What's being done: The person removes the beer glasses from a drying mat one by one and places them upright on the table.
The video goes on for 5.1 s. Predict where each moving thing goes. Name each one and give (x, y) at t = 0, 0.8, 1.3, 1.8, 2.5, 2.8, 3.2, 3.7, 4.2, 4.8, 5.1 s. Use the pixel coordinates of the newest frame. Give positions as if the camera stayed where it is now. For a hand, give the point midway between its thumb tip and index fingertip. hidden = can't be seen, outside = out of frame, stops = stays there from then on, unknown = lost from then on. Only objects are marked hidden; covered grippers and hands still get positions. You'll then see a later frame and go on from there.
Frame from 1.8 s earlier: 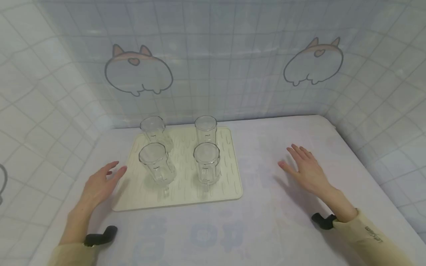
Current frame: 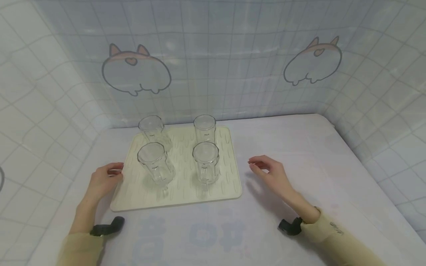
clear glass beer mug: (206, 163) (206, 163) (206, 163) (206, 163) (206, 163) (206, 163) (207, 162) (207, 160) (209, 159) (212, 157) (213, 157)
right hand: (245, 164) (218, 173) (202, 179) (196, 181) (196, 179) (197, 179) (197, 179) (199, 177) (200, 177) (203, 176) (205, 176)

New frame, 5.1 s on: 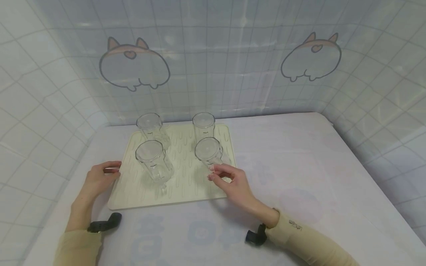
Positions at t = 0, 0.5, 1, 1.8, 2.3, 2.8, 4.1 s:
left hand: (111, 170) (111, 169) (111, 167) (120, 150) (121, 144) unknown

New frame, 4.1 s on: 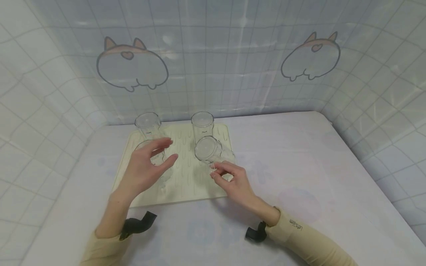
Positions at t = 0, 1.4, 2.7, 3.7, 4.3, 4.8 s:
left hand: (166, 149) (194, 153) stops

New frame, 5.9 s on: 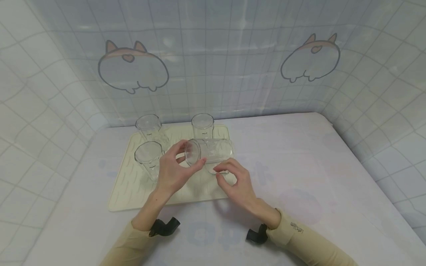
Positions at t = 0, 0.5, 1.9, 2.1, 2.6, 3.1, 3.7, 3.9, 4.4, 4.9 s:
clear glass beer mug: (209, 151) (209, 150) (205, 145) (204, 145) (205, 145) (209, 143) (212, 142) (213, 143) stops
left hand: (191, 151) (190, 151) (183, 148) (182, 148) (183, 148) (186, 150) (191, 152) (192, 154) (194, 156) (196, 159)
right hand: (211, 174) (214, 169) (219, 161) (218, 161) (217, 164) (221, 160) (228, 156) (230, 155) stops

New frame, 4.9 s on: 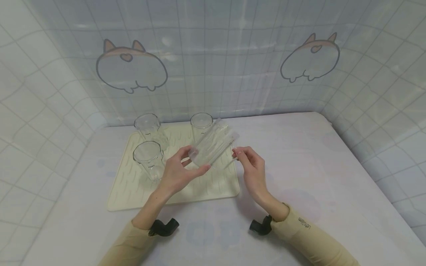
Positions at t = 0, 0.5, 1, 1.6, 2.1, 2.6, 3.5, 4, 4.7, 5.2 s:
clear glass beer mug: (214, 145) (214, 146) (214, 147) (213, 148) (212, 149) (212, 150) (221, 144) (227, 141) (238, 135) (242, 133)
left hand: (195, 158) (197, 160) (198, 162) (201, 165) (201, 165) (202, 167) (177, 145) (133, 130) (111, 138) (114, 149)
right hand: (230, 152) (229, 152) (227, 152) (225, 154) (222, 157) (221, 159) (230, 152) (236, 148) (245, 140) (249, 138)

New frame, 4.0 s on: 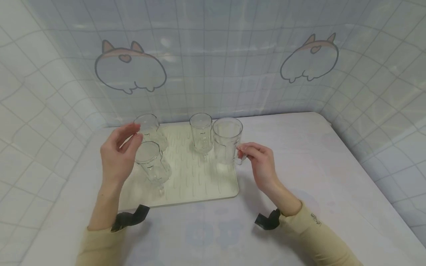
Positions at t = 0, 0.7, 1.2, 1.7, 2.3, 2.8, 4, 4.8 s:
clear glass beer mug: (226, 141) (238, 135) (242, 133) (245, 132) (251, 129) (260, 126) (284, 121) (295, 123)
left hand: (131, 130) (109, 139) (113, 151) (115, 154) stops
right hand: (235, 148) (245, 140) (248, 138) (251, 136) (257, 133) (265, 129) (289, 124) (301, 125)

